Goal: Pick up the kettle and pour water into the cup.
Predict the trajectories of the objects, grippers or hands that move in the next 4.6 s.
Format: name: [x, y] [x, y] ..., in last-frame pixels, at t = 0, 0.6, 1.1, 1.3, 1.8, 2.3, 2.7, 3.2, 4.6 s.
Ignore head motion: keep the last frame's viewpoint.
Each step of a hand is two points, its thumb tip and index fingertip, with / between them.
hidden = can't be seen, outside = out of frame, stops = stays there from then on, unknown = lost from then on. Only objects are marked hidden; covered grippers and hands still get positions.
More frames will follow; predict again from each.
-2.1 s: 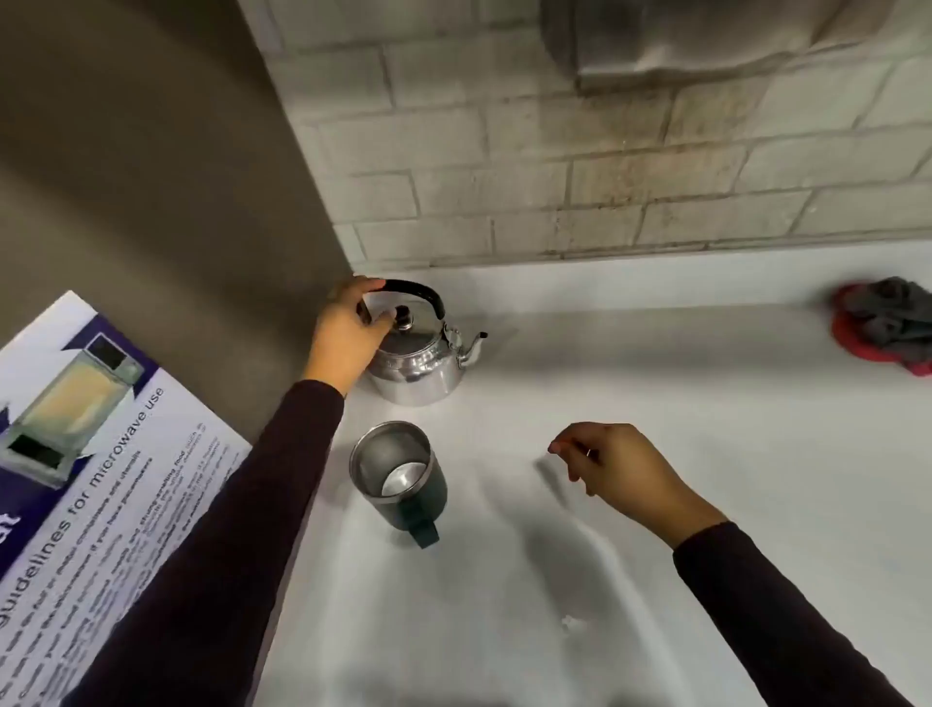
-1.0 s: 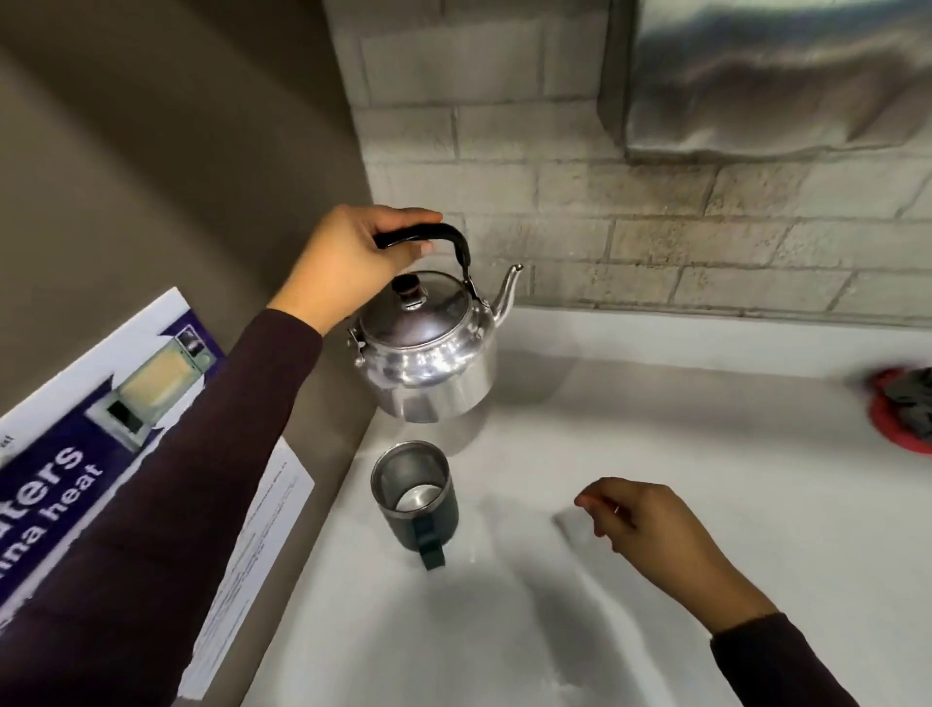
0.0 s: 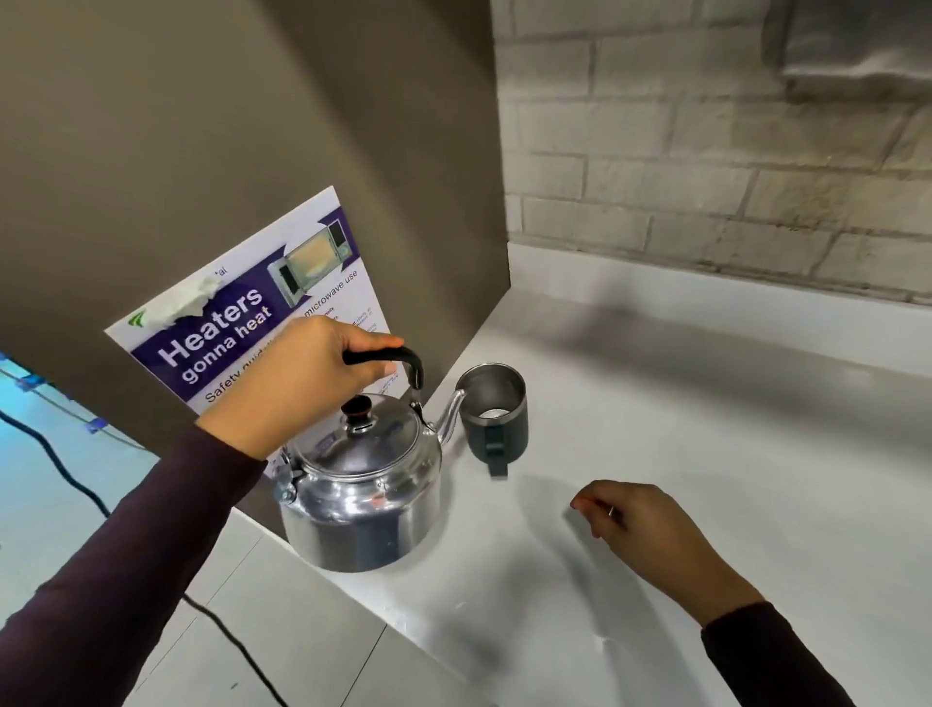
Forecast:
silver kettle with black handle: [361, 484] [336, 493] [333, 496] [329, 497] [318, 500] [314, 500] [311, 499] [313, 501] [464, 364]
left hand: [396, 366]/[408, 342] [396, 353]/[409, 335] [402, 354]/[415, 341] [401, 350]/[415, 338] [400, 350]/[411, 340] [399, 348]/[409, 341] [400, 347]/[412, 338] [402, 347]/[414, 337] [477, 238]/[446, 252]
right hand: [577, 500]/[572, 512] [588, 496]/[581, 508] [590, 495]/[583, 504] [589, 495]/[583, 506] [594, 496]/[586, 508] [592, 496]/[585, 507] [591, 494]/[584, 506] [593, 494]/[586, 504] [624, 496]/[614, 507]

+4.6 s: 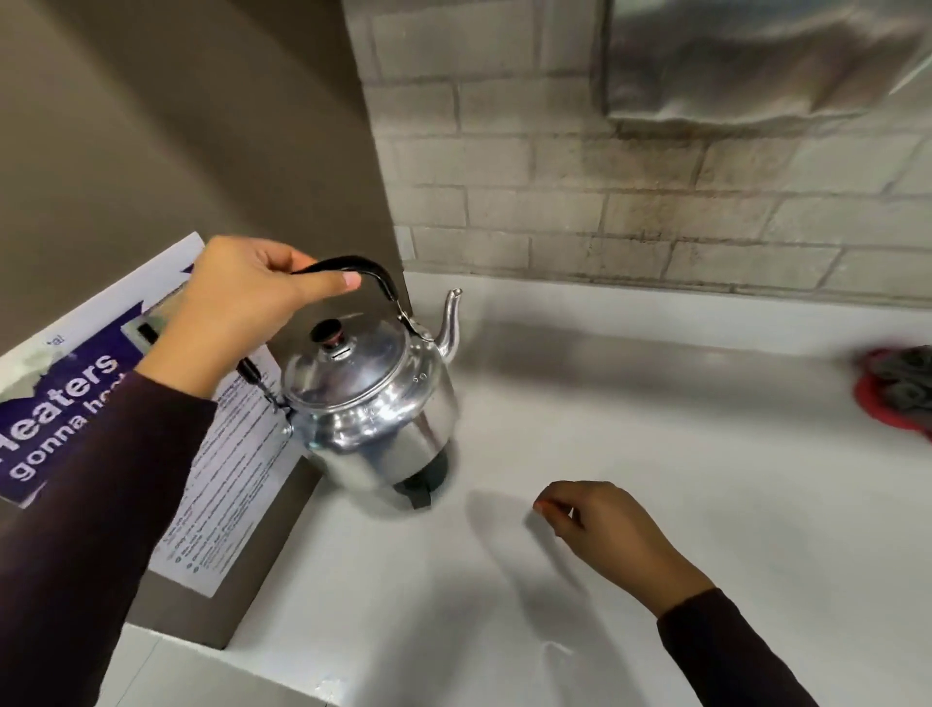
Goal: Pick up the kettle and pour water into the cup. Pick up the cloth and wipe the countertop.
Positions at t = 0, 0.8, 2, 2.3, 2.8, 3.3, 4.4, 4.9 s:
silver kettle with black handle: [371, 398] [454, 340] stops
dark green steel mug: [419, 478] [419, 478] [419, 478] [419, 478] [419, 478] [419, 478] [419, 478] [413, 440]
gray cloth: [907, 382] [907, 382] [907, 382] [907, 382] outside outside [585, 522] [571, 499]
left hand: [362, 274]/[334, 290] [497, 270]/[440, 265] [571, 492]/[584, 508] [672, 541]/[697, 567] [837, 534]/[881, 558] [797, 521]/[838, 544] [410, 478]/[415, 477] [422, 455]/[414, 490]
right hand: [541, 500]/[534, 513] [579, 457]/[571, 468] [629, 546]/[618, 554] [767, 588]/[756, 591] outside outside [516, 521]/[565, 479] [517, 490]/[546, 457]

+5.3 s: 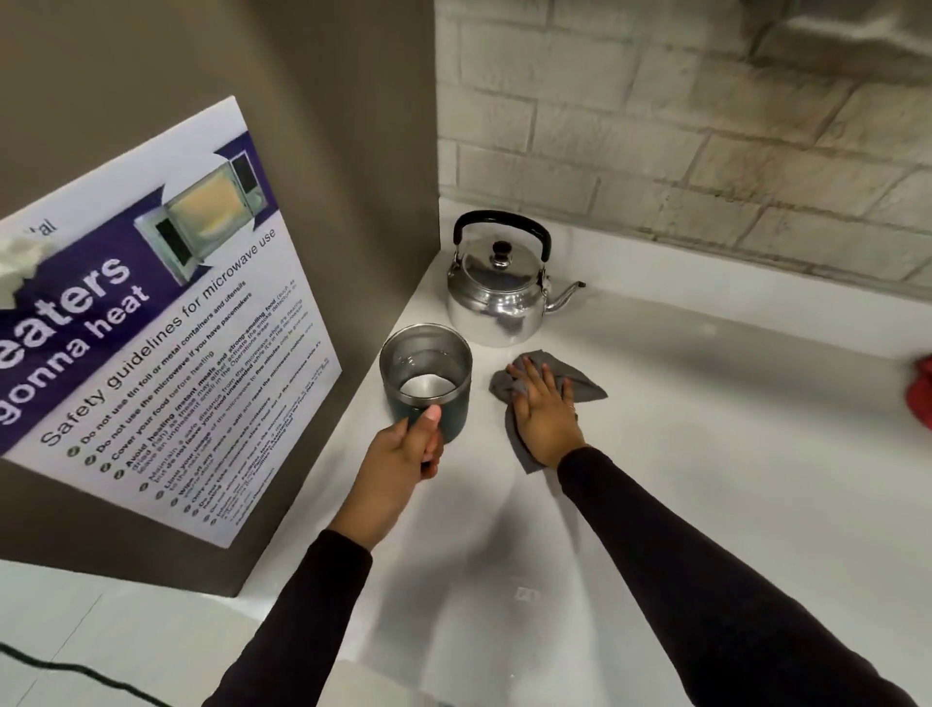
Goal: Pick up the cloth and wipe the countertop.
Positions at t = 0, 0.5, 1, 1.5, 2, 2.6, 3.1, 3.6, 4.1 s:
dark green steel mug: [427, 382] [381, 399] [374, 433] [381, 407] [411, 397] [412, 407] stops
gray cloth: [539, 399] [471, 448] [439, 366] [453, 490] [535, 490] [539, 507] [763, 539] outside outside
left hand: [438, 404]/[422, 453] [380, 426]/[358, 486] [369, 468]/[340, 532] [379, 442]/[352, 498] [415, 422]/[397, 465] [388, 449]/[397, 463] [644, 491]/[642, 530] [858, 522]/[872, 565] [824, 525]/[848, 570]
right hand: [520, 392]/[515, 362] [455, 489]/[439, 439] [412, 393]/[402, 357] [453, 538]/[420, 504] [547, 500]/[535, 474] [536, 459]/[541, 481] [756, 482]/[747, 512] outside outside

